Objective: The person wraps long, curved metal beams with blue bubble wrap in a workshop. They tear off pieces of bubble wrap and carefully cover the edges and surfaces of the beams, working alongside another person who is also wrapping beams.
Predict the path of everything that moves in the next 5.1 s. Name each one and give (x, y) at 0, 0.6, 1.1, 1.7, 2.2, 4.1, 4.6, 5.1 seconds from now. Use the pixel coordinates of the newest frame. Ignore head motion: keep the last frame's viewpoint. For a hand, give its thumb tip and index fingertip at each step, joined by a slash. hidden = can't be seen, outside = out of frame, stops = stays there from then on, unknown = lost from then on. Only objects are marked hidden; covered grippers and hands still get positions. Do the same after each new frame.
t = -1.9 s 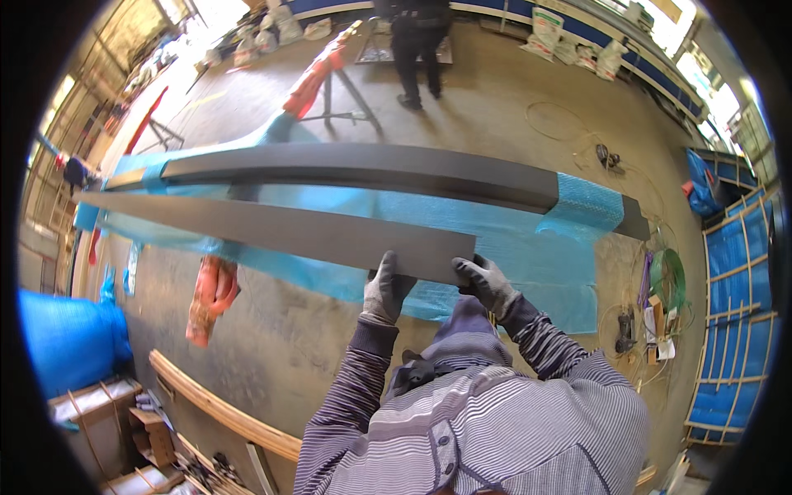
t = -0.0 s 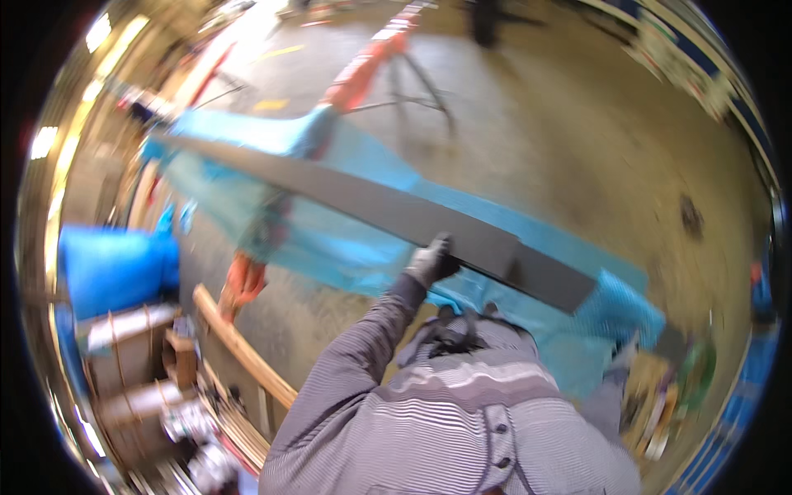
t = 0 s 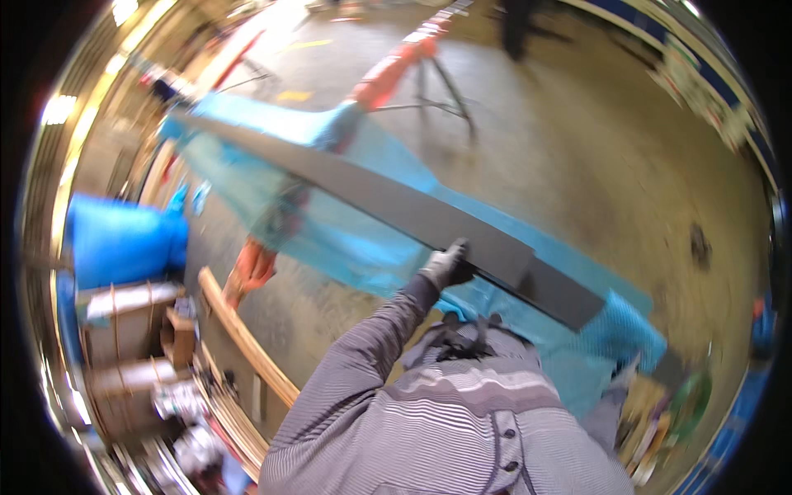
long dark gray metal beam: (365, 192) (349, 185) (337, 175) (330, 158) (202, 122) stops
wide blue bubble wrap piece: (225, 145) (225, 145) (225, 145) (225, 145) (225, 145) (225, 145) (227, 148) (223, 122)
left hand: (459, 237)/(466, 251) (474, 241)/(469, 266) (478, 241)/(487, 261) (420, 305)/(428, 308) (304, 342)/(313, 339) (232, 309)/(233, 310) (199, 215)/(201, 217) (215, 210)/(216, 213)
right hand: (639, 351)/(627, 350) (618, 263)/(619, 260) (490, 242)/(509, 229) (516, 223)/(535, 208) (384, 322)/(393, 302) (258, 162)/(274, 160) (246, 154)/(251, 155) (245, 102)/(256, 107)

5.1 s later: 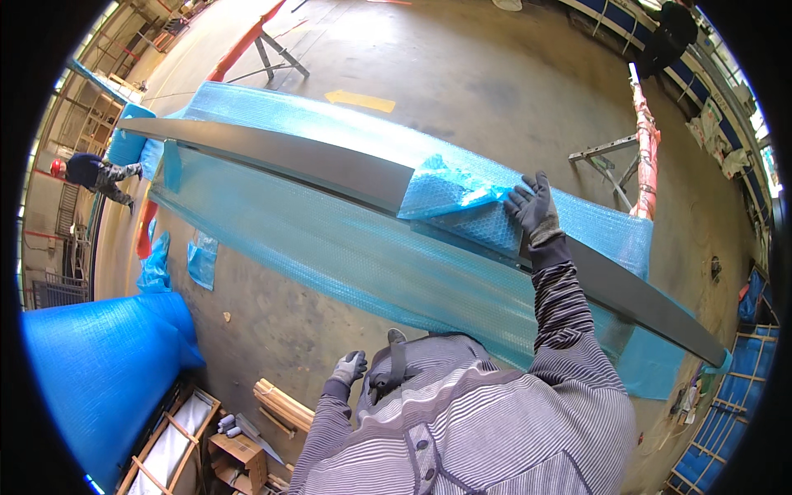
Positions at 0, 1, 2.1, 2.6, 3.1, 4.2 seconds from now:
long dark gray metal beam: (365, 173) (365, 173) (365, 173) (365, 173) (365, 173) (199, 124)
wide blue bubble wrap piece: (460, 198) (479, 214) (432, 193) (432, 193) hidden hidden
left hand: (361, 351)/(363, 355) (440, 225)/(440, 188) (387, 402)/(390, 408) (262, 331)/(264, 335) (221, 288)/(227, 296) (207, 142)/(223, 153)
right hand: (545, 172)/(529, 176) (520, 223)/(535, 209) (410, 166)/(413, 142) (239, 229)/(242, 211) (205, 119)/(211, 115) (201, 122)/(209, 119)

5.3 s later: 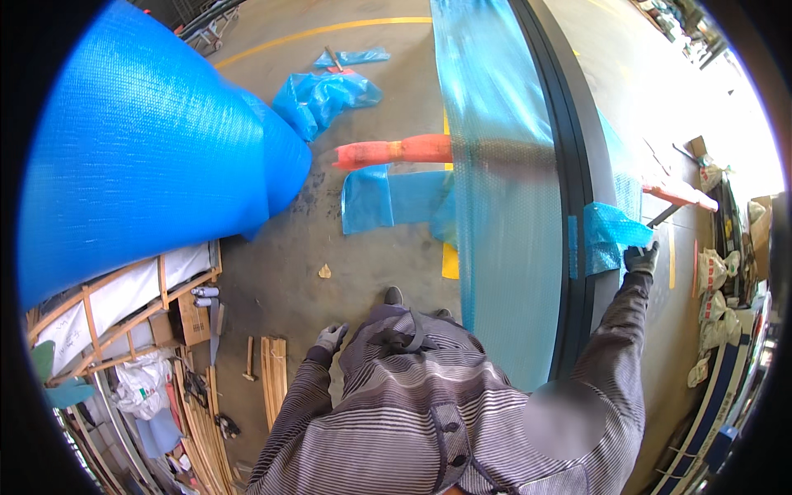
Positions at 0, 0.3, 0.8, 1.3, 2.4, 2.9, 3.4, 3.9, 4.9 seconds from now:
narrow blue bubble wrap strip: (610, 235) (606, 232) (541, 233) (541, 233) (541, 233) (541, 233) (541, 233) hidden hidden
squarish blue bubble wrap piece: (366, 200) (366, 200) (366, 200) (366, 200) (346, 206) (340, 398) outside outside outside
left hand: (345, 326)/(343, 332) (342, 323)/(337, 327) (349, 309)/(338, 308) (348, 235)/(343, 228) (337, 232)/(348, 217) (309, 393)/(328, 411) outside outside outside
right hand: (661, 237)/(649, 230) (615, 230)/(628, 228) (520, 167)/(529, 155) (377, 150)/(383, 141) (359, 156)/(374, 148) (316, 435)/(330, 436) outside outside outside

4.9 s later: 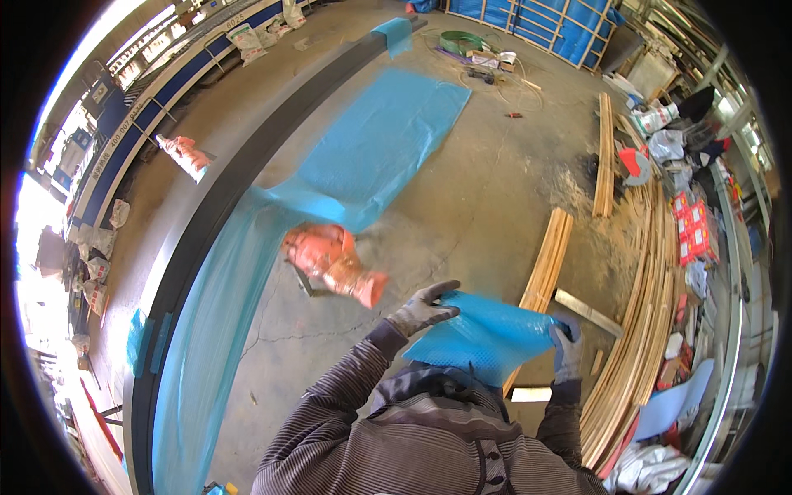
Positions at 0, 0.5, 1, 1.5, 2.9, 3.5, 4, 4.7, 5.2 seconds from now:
long dark gray metal beam: (210, 186) (210, 186) (210, 186) (275, 107) (280, 80) (279, 82) (277, 89) (248, 137) (248, 137)
long dark gray metal beam: hidden hidden hidden hidden outside outside outside outside (291, 135)
squarish blue bubble wrap piece: (485, 334) (474, 165) (391, 58) (387, 48) (362, 57) (361, 63) (364, 58) (356, 61) (356, 61)
left hand: (455, 313)/(457, 285) (432, 170)/(428, 148) (357, 73)/(350, 72) (348, 57)/(341, 44) (358, 51)/(353, 51) (358, 53)/(353, 53) (363, 55)/(359, 52) (387, 142)/(386, 164) (483, 184)/(494, 198)
right hand: (551, 328)/(557, 317) (503, 161)/(500, 145) (423, 37)/(415, 38) (410, 34)/(408, 35) (352, 48)/(351, 53) (363, 56)/(361, 55) (360, 42)/(354, 40) (355, 84)/(340, 85) (344, 121)/(349, 131)

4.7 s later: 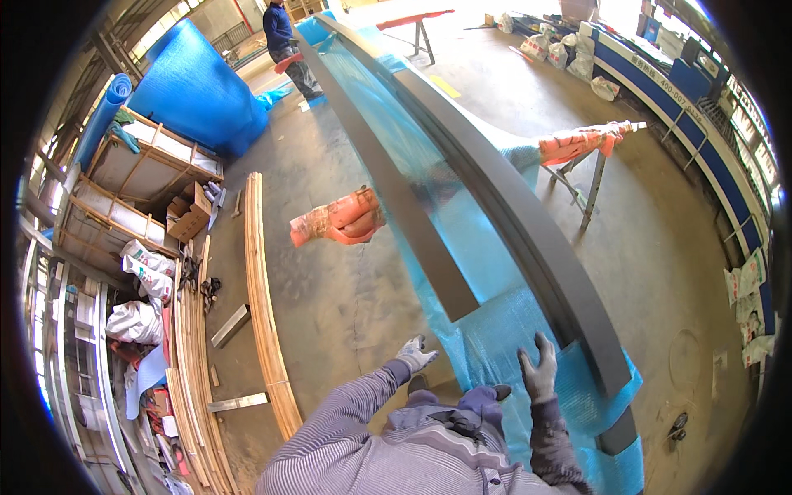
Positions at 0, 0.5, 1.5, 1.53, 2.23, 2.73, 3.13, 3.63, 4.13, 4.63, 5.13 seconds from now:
long dark gray metal beam: (394, 192) (402, 194) (439, 222) (439, 221) (426, 241) (434, 257) (448, 298) (455, 312) (477, 328) (426, 263) (473, 132)
left hand: (437, 354)/(422, 340) (340, 408)/(329, 408) (448, 363)/(434, 352) (440, 364)/(426, 355) (439, 375)/(422, 363) (371, 401)/(356, 395) (347, 381)/(344, 387) (429, 353)/(425, 340) (371, 409)/(364, 409) (373, 414)/(360, 407) (310, 382)/(312, 388)
right hand: (523, 354)/(541, 336) (511, 329)/(503, 334) (565, 403)/(555, 405) (565, 403)/(554, 405) (546, 429)/(533, 433) (560, 443)/(549, 442) (551, 456)/(542, 465) (545, 449)/(534, 456) (558, 461)/(547, 466) (575, 454)/(588, 457) (416, 370)/(428, 362)

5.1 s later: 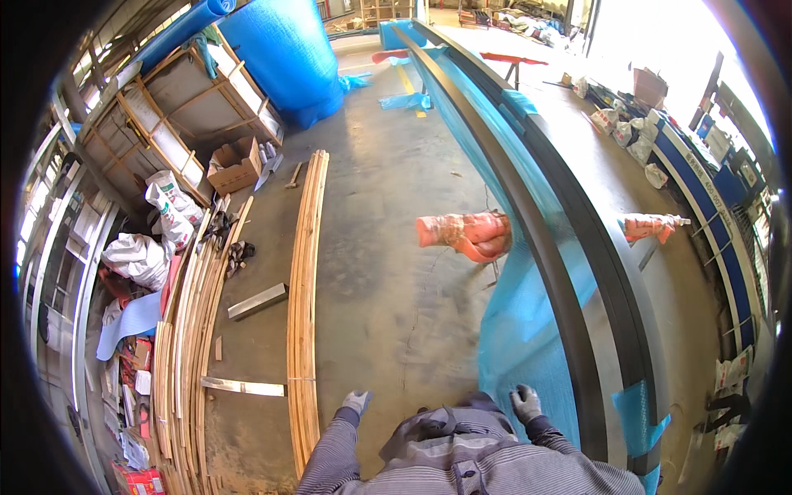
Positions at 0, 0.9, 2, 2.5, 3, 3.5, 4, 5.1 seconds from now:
left hand: (369, 390)/(366, 397) (325, 335)/(326, 347) (310, 195)/(308, 205) (342, 131)/(338, 137) (350, 116)/(347, 121) (349, 114)/(346, 120) (373, 74)/(369, 80) (387, 45)/(386, 45)
right hand: (512, 394)/(519, 388) (420, 226)/(427, 224) (395, 133)/(399, 140) (406, 120)/(411, 127) (416, 118)/(419, 126) (400, 71)/(403, 76) (411, 61)/(414, 63) (422, 8)/(425, 10)

